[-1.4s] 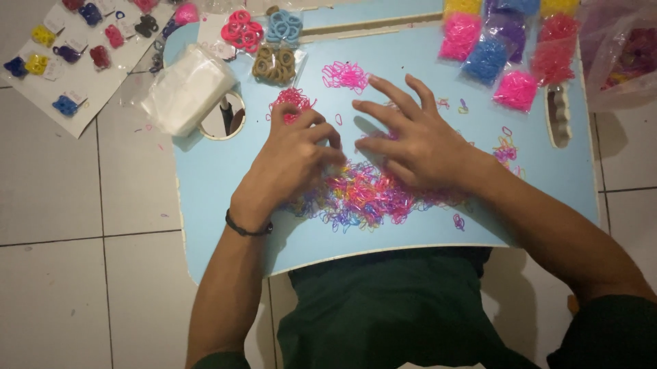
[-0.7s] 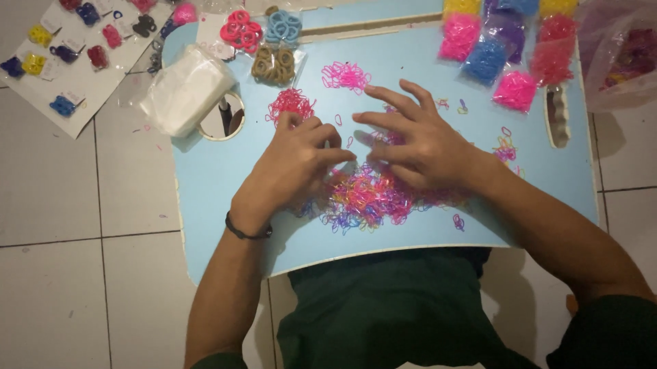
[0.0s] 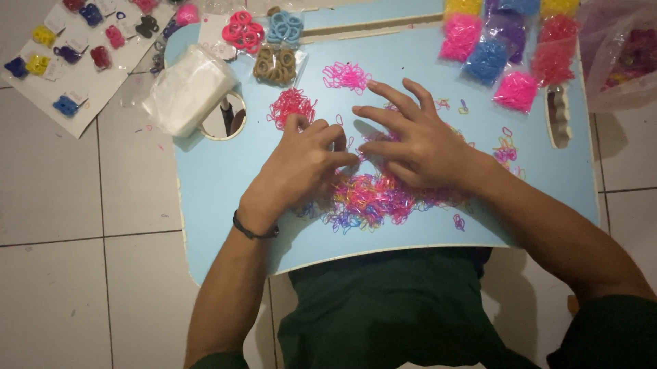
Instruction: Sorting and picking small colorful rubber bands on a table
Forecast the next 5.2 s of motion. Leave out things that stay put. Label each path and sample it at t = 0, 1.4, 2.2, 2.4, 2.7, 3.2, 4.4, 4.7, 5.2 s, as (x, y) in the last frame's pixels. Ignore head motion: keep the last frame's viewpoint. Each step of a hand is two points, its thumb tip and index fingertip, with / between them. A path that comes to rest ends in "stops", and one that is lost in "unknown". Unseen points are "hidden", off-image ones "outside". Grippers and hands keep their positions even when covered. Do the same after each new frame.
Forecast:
small red rubber band: (358, 156) (355, 148) (355, 142) (318, 118) hidden hidden hidden hidden hidden
left hand: (338, 174)/(354, 164) (328, 160)/(353, 145) (326, 156)/(353, 139) (309, 131)/(321, 125) (329, 146)/(344, 132) (311, 137)/(323, 134) (310, 144)/(326, 148) (300, 133)/(318, 128) (309, 133)/(328, 127)
right hand: (384, 156)/(362, 150) (384, 161)/(363, 156) (388, 149)/(366, 139) (391, 145)/(368, 136) (396, 144)/(368, 133) (393, 140)/(376, 129) (383, 148)/(355, 147) (376, 164)/(365, 163) (368, 203)/(361, 188)

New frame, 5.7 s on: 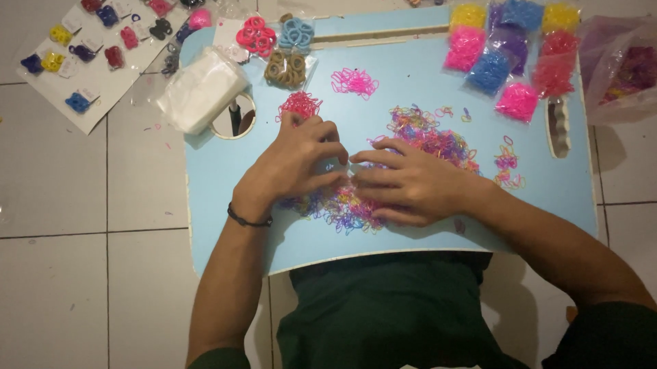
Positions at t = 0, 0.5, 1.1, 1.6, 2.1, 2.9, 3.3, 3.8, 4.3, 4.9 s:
small red rubber band: hidden (344, 161) (347, 160) (348, 155) (350, 154) (351, 157) (349, 157) (347, 154) (353, 150) (338, 132)
left hand: (339, 172)/(340, 163) (340, 157)/(336, 154) (340, 159)/(335, 154) (334, 169)/(334, 164) (334, 156)/(342, 154) (327, 157)/(344, 156) (325, 156)/(343, 153) (336, 152)/(342, 143) (347, 149)/(343, 147) (326, 136)/(338, 135)
right hand: (369, 212)/(358, 195) (368, 212)/(357, 199) (371, 210)/(360, 199) (369, 190)/(357, 169) (370, 186)/(361, 173) (368, 186)/(356, 165) (367, 188)/(355, 170) (367, 188)/(352, 159) (367, 176)/(358, 153) (371, 161)/(367, 149)

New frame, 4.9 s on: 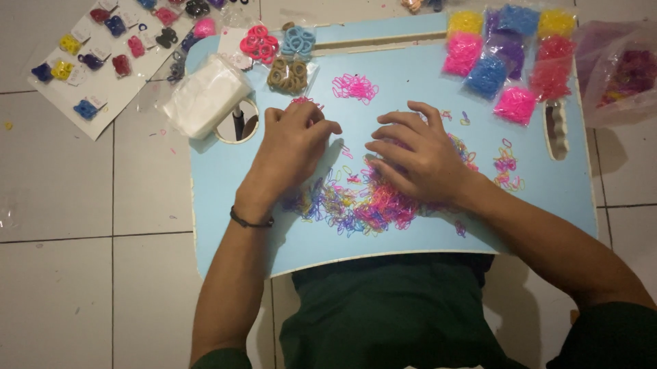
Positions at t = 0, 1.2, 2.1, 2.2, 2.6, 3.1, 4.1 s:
small red rubber band: hidden (355, 172) (355, 152) (355, 149) (365, 156) (361, 155) (317, 120)
left hand: (326, 135)/(337, 134) (327, 170)/(343, 177) (343, 153)/(345, 149) (345, 149)/(345, 148) (360, 156)/(357, 155) (351, 154)/(351, 152) (313, 123)/(314, 120)
right hand: (371, 160)/(367, 148) (368, 184)/(357, 175) (367, 171)/(364, 161) (368, 169)/(363, 158) (368, 162)/(368, 157) (367, 157)/(370, 149) (373, 150)/(376, 151)

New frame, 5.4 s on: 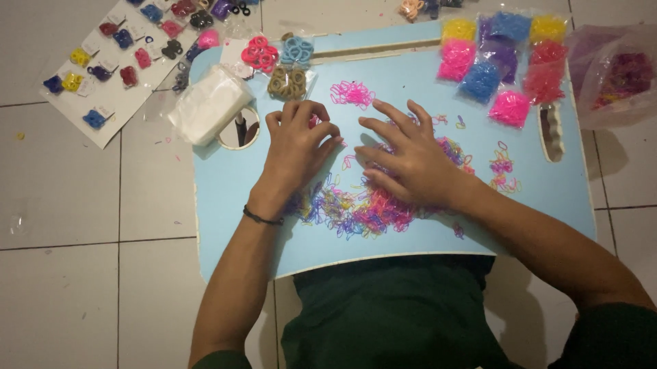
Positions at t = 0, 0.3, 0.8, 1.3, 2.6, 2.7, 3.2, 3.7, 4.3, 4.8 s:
small pink rubber band: (348, 160) (348, 160) (348, 156) (349, 154) (355, 130) (356, 128) (360, 124) (368, 119) hidden hidden
left hand: (338, 138)/(334, 136) (338, 153)/(336, 150) (329, 150)/(342, 150) (321, 147)/(342, 149) (330, 143)/(353, 143) (330, 138)/(355, 130) (328, 138)/(355, 120) (335, 138)/(369, 121) (337, 129)/(366, 113) (331, 128)/(359, 110)
right hand: (364, 172)/(356, 157) (366, 171)/(360, 163) (366, 171)/(359, 162) (368, 168)/(359, 162) (368, 160)/(359, 138) (369, 158)/(359, 137) (372, 151)/(366, 134) (376, 144)/(369, 129) (445, 103)/(434, 92) (403, 210)/(396, 178)

